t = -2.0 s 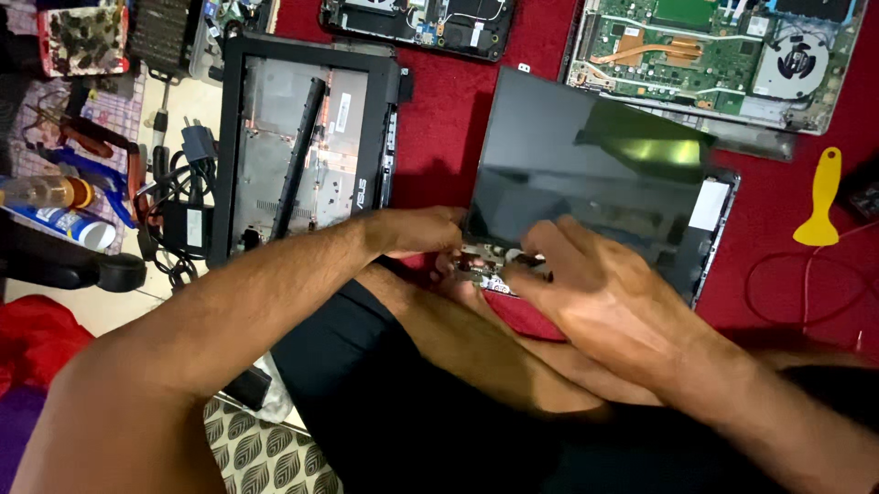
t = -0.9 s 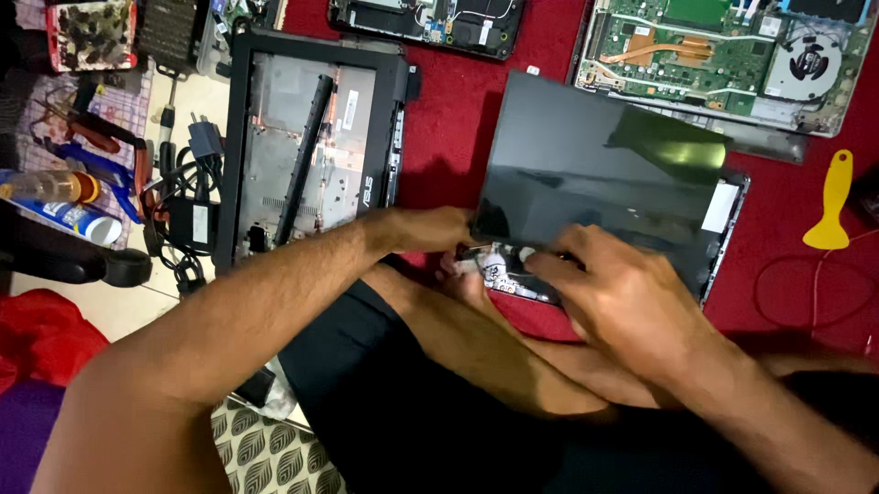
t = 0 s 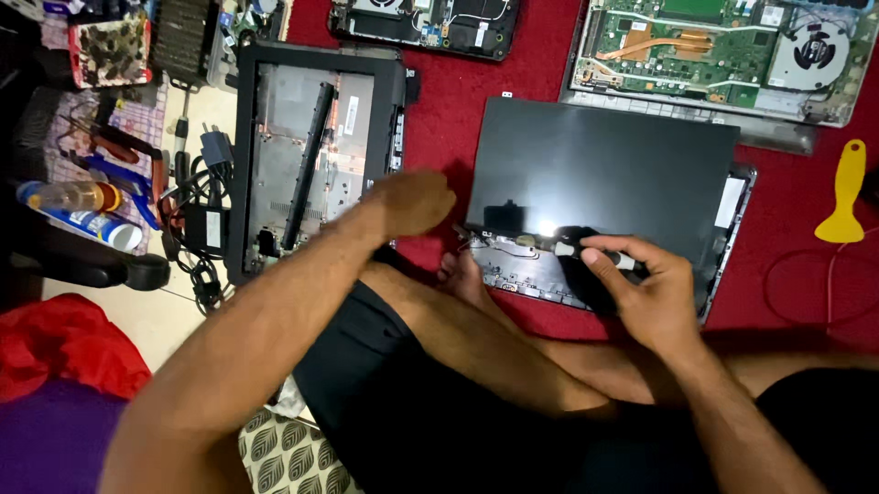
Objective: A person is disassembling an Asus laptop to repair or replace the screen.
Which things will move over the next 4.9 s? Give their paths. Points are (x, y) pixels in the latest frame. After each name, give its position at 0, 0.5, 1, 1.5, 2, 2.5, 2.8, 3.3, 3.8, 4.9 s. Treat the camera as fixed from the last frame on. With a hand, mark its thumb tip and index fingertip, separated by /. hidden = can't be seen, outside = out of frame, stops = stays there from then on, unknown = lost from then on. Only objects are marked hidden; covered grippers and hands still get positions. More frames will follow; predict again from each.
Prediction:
laptop LCD panel: (602, 187) (602, 187) (602, 187) (602, 187) (602, 187) (602, 187) (602, 187) (608, 185) (661, 255) (542, 402)
black and white taped display cable: (582, 251) (568, 259) (536, 249) (562, 248) (665, 226) (833, 275) stops
left hand: (451, 211)/(443, 221) (343, 181)/(345, 184) (348, 196)/(351, 194) (487, 239)/(491, 238) (438, 193)/(408, 216) (343, 216)/(342, 217) (422, 172)/(409, 183) (502, 141)/(470, 128) (458, 173)/(458, 171) (334, 382)/(410, 304)
right hand: (582, 252)/(585, 240) (574, 258)/(577, 247) (539, 247)/(538, 240) (571, 245)/(572, 236) (683, 233)/(681, 220) (842, 274)/(847, 272) (744, 201)/(750, 180) (718, 191)/(744, 166) (771, 322)/(820, 311) (546, 304)/(538, 279)

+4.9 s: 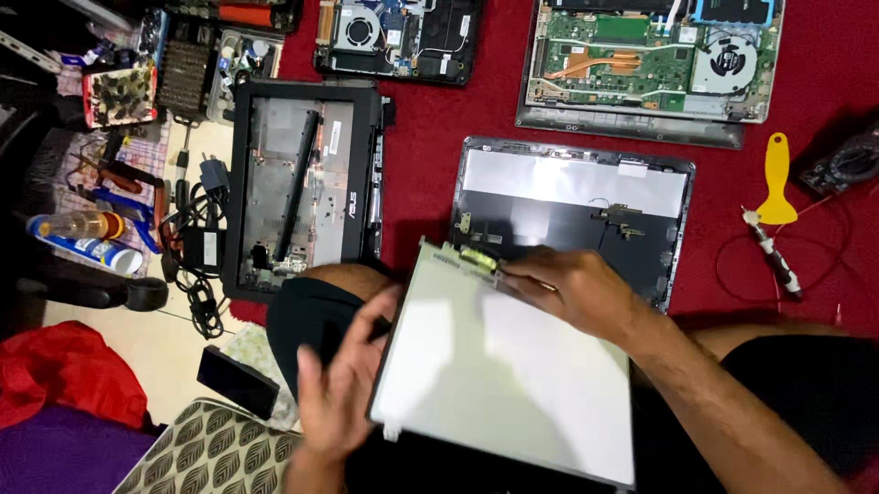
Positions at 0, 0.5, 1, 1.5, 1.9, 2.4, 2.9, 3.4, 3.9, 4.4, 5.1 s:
laptop LCD panel: (505, 364) (500, 372) (499, 386) (501, 390) (502, 396) (503, 401) (505, 405) (505, 407) (509, 410) (505, 402) (507, 401)
left hand: (314, 345)/(385, 285) (483, 258)/(470, 265) (477, 282)/(457, 306) (473, 288)/(461, 306) (471, 289)/(461, 307) (470, 295)/(474, 302) (474, 309)/(473, 309) (476, 313)/(468, 315) (475, 314)/(469, 315) (470, 322)/(479, 306) (471, 330)/(482, 314)
right hand: (511, 286)/(503, 264) (504, 285)/(497, 273) (497, 296)/(491, 298) (492, 305)/(493, 307) (497, 312)/(500, 314) (500, 313)/(501, 314) (496, 318)/(504, 322) (499, 320)/(489, 323) (503, 315)/(497, 316) (490, 318)/(490, 316) (489, 307)/(479, 317)

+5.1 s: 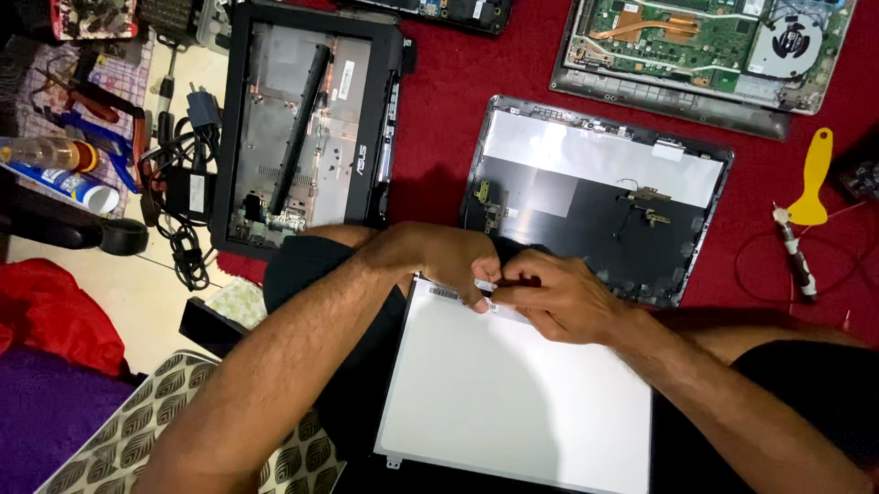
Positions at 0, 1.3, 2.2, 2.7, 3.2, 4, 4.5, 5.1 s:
right hand: (510, 294)/(497, 304) (511, 289)/(496, 302) (510, 288)/(504, 301) (498, 302)/(503, 306) (494, 305)/(497, 299) (487, 301)/(495, 296) (503, 299)/(508, 303) (511, 294)/(513, 306)

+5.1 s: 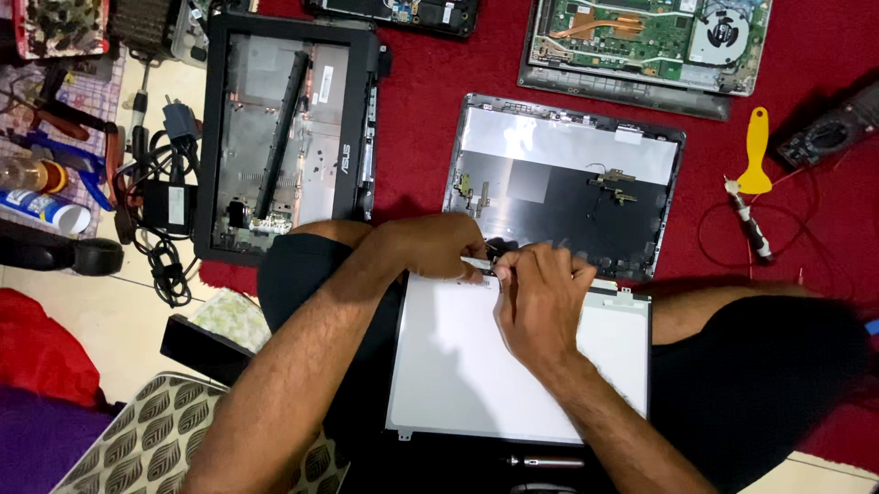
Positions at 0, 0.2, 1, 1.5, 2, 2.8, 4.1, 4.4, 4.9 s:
thin white tape strip: (477, 262) (479, 259) (479, 258) (478, 256) (481, 256) (484, 257) (495, 253) stops
left hand: (482, 277)/(479, 271) (488, 276)/(491, 258) (489, 268)/(495, 265) (480, 261)/(480, 229) (484, 262)/(490, 231) (485, 264)/(496, 242) (504, 253)/(510, 255) (499, 253)/(507, 257) (496, 250)/(500, 254)
right hand: (503, 267)/(505, 279) (511, 264)/(514, 275) (506, 275)/(510, 273) (508, 265)/(509, 271) (498, 263)/(504, 267) (505, 266)/(509, 271) (517, 261)/(518, 267) stops

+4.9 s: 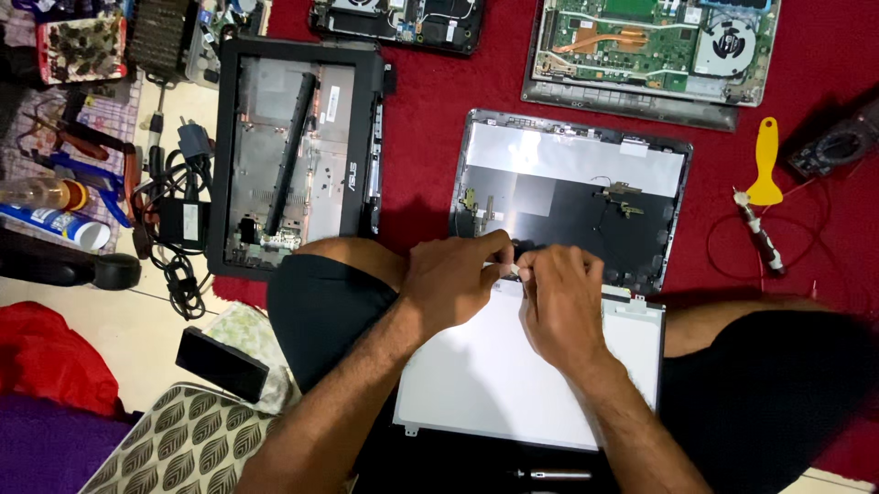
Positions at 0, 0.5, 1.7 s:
thin white tape strip: (503, 269) (509, 270) (542, 282)
left hand: (500, 267)/(505, 269) (497, 266)/(499, 266) (532, 295)/(534, 296)
right hand: (527, 273)/(520, 278) (517, 279)/(520, 267) (576, 285)/(571, 286)

